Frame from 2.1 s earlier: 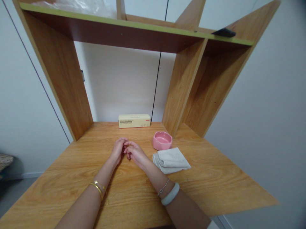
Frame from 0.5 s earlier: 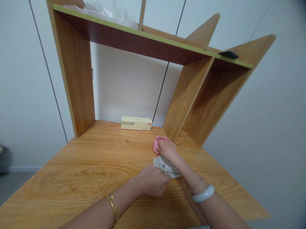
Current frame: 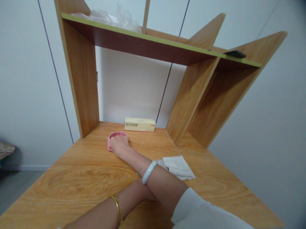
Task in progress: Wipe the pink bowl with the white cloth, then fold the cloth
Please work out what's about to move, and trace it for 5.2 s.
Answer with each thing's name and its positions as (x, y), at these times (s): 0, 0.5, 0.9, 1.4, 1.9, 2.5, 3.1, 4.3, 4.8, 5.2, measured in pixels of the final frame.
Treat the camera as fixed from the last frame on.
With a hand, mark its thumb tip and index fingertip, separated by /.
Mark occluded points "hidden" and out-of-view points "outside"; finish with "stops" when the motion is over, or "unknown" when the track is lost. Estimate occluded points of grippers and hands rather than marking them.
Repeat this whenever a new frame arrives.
white cloth: (176, 168) (176, 168) (167, 168) (188, 161) (149, 165) (141, 175) (143, 180) (144, 177) (143, 175) (128, 172)
right hand: (114, 147)/(113, 149) (138, 141)/(135, 141) (168, 176)/(166, 167) (193, 155)/(194, 157) (161, 150)/(163, 152) (176, 175)/(172, 168) (173, 178)/(169, 178) (170, 172)/(172, 172) (166, 162)/(167, 160) (115, 164)/(118, 155)

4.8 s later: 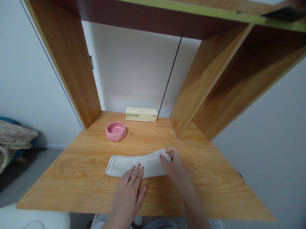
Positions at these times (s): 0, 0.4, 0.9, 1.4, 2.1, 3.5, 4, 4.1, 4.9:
white cloth: (140, 165) (125, 163) (122, 165) (124, 166) (108, 156) (105, 155) stops
left hand: (146, 187)/(145, 169) (130, 197)/(133, 180) (115, 187)/(117, 169) (114, 181)/(126, 169) (108, 147)/(111, 137) (117, 158)/(115, 147) (138, 173)/(140, 159) stops
right hand: (162, 156)/(163, 155) (112, 157)/(116, 149) (131, 171)/(125, 166) (138, 185)/(139, 167) (139, 186)/(140, 167) (141, 185)/(139, 168) (146, 172)/(146, 158) stops

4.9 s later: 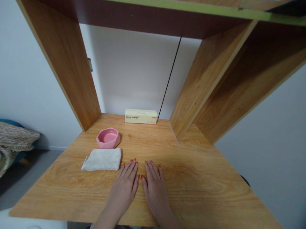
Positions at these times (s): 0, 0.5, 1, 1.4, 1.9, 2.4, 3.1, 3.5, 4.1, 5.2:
pink faceted bowl: (109, 138) (109, 138) (109, 138) (109, 138) (109, 138) (109, 138) (109, 138) (109, 138) (109, 138) (138, 144)
white cloth: (103, 160) (103, 160) (103, 160) (103, 160) (103, 160) (103, 160) (103, 160) (103, 160) (134, 154) (144, 148)
left hand: (136, 178)/(139, 165) (136, 178)/(139, 165) (136, 178)/(139, 165) (136, 178)/(140, 164) (136, 178)/(139, 165) (136, 178)/(139, 165) (136, 179)/(140, 165) (122, 172)/(126, 161) (94, 143)/(92, 139) (134, 142)/(135, 134)
right hand: (144, 177)/(144, 165) (144, 177)/(144, 164) (144, 177)/(144, 165) (144, 177)/(144, 165) (144, 177)/(144, 165) (144, 177)/(144, 164) (144, 177)/(143, 164) (138, 177)/(133, 166) (147, 154)/(143, 154) (144, 142)/(143, 144)

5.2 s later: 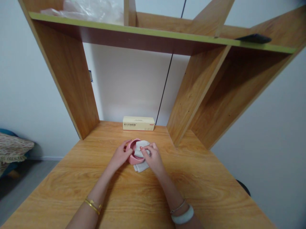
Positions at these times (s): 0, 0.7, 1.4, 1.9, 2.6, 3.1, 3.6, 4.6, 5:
pink faceted bowl: (135, 151) (139, 149) (142, 147) (141, 151) (143, 147) (143, 152) (142, 148) (142, 149) (142, 150)
white cloth: (142, 155) (146, 157) (148, 158) (149, 156) (148, 158) stops
left hand: (132, 149)/(133, 141) (144, 157)/(134, 139) (145, 157)/(132, 138) (140, 158)/(134, 139) (144, 158)/(135, 141) (142, 158)/(137, 142) (143, 156)/(135, 140) (141, 156)/(135, 142) (141, 154)/(136, 139)
right hand: (142, 150)/(141, 151) (148, 150)/(152, 141) (152, 148)/(154, 140) (151, 148)/(155, 138) (149, 148)/(151, 143) (151, 149)/(154, 140) (150, 147)/(154, 140) (150, 147)/(155, 139) (152, 148)/(153, 141)

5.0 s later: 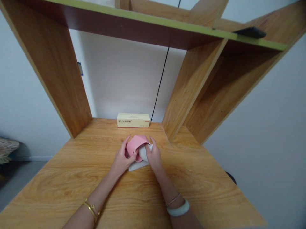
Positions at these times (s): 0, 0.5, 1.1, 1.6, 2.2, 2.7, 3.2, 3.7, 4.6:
pink faceted bowl: (137, 147) (136, 144) (142, 143) (136, 146) (142, 144) (137, 142) (121, 137) (142, 141) (158, 144)
white cloth: (143, 156) (142, 156) (143, 155) (143, 155) (144, 156) (142, 155) (132, 162) (139, 162) (139, 162)
left hand: (136, 152)/(130, 137) (136, 152)/(129, 138) (138, 153)/(129, 136) (136, 153)/(129, 140) (141, 156)/(131, 138) (138, 153)/(132, 143) (119, 139)/(116, 144) (138, 149)/(135, 142) (129, 146)/(133, 151)
right hand: (147, 145)/(148, 137) (144, 144)/(150, 135) (148, 142)/(148, 138) (146, 144)/(153, 134) (149, 143)/(147, 141) (146, 143)/(151, 136) (131, 158)/(133, 150) (152, 141)/(148, 139) (167, 142)/(165, 145)

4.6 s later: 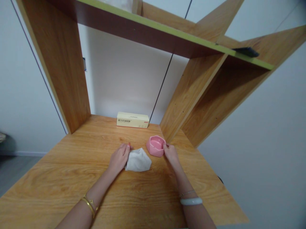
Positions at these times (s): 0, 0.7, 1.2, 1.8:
white cloth: (138, 160) (136, 158) (155, 167) (155, 170)
left hand: (129, 146)/(132, 151) (131, 145)/(135, 145) (146, 165)/(150, 165) (156, 190)/(164, 182)
right hand: (165, 144)/(162, 146) (145, 161)/(144, 161) (174, 170)/(177, 172) (173, 172)/(179, 171)

